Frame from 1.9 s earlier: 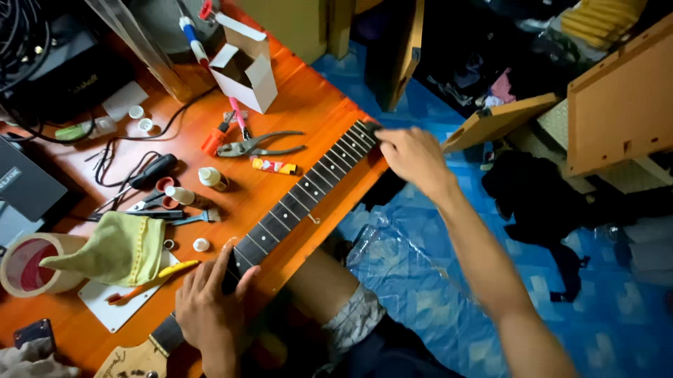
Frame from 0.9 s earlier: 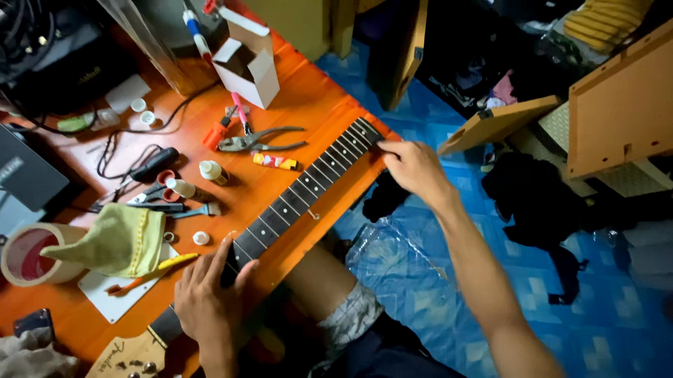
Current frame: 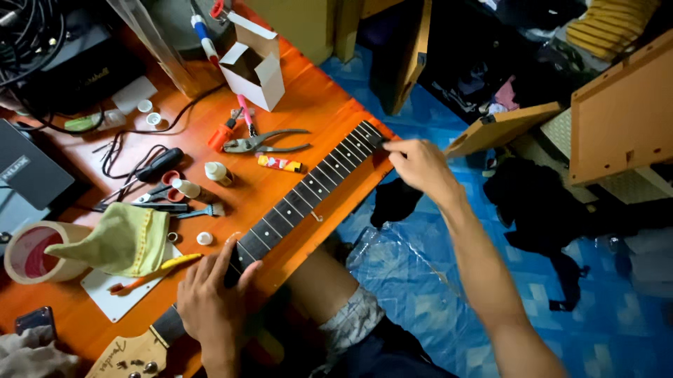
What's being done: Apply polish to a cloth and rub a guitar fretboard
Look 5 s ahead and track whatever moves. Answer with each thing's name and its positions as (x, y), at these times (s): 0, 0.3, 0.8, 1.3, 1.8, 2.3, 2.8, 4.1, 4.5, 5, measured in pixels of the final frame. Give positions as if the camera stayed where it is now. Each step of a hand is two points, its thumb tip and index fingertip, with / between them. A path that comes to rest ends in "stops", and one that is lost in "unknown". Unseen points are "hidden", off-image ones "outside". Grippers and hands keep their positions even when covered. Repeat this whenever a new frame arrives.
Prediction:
small black brush: (382, 144) (377, 140) (364, 151) (364, 151) (370, 139) (367, 146) (370, 149) (363, 161) (366, 162) (353, 162)
right hand: (395, 155)/(380, 145) (393, 152)/(376, 141) (382, 159)/(366, 149) (380, 163)/(367, 151) (386, 155)/(375, 141) (384, 161)/(369, 147) (386, 166)/(372, 154) (380, 176)/(365, 161) (379, 176)/(367, 159) (368, 180)/(357, 164)

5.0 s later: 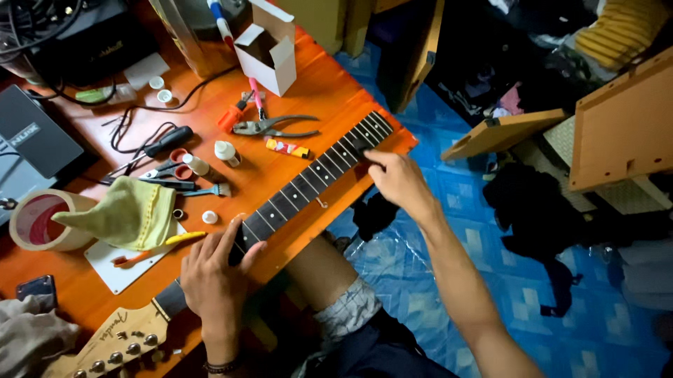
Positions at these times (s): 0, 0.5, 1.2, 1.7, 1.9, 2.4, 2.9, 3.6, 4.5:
small black brush: (363, 149) (366, 148) (357, 171) (352, 167) (354, 164) (359, 166) (353, 175) (340, 181) (342, 188)
right hand: (377, 167)/(366, 152) (377, 168)/(368, 152) (371, 187)/(361, 172) (365, 185)/(356, 167) (367, 188)/(355, 172) (364, 192)/(356, 176) (363, 194)/(356, 178) (353, 212)/(347, 196) (352, 214)/(344, 200)

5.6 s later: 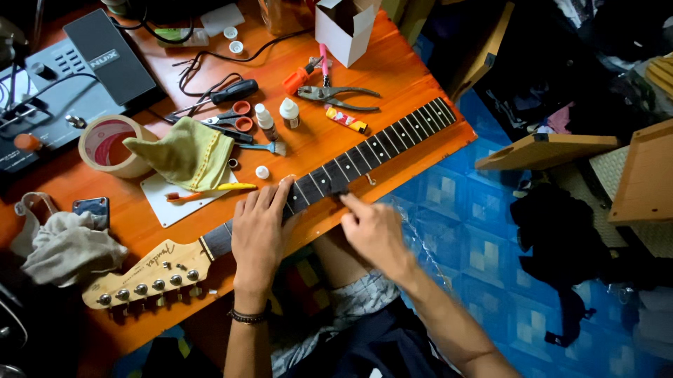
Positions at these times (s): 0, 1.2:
small black brush: (341, 191) (314, 207)
left hand: (301, 216)/(290, 180) (260, 246)/(217, 208)
right hand: (354, 216)/(343, 202) (331, 232)/(318, 214)

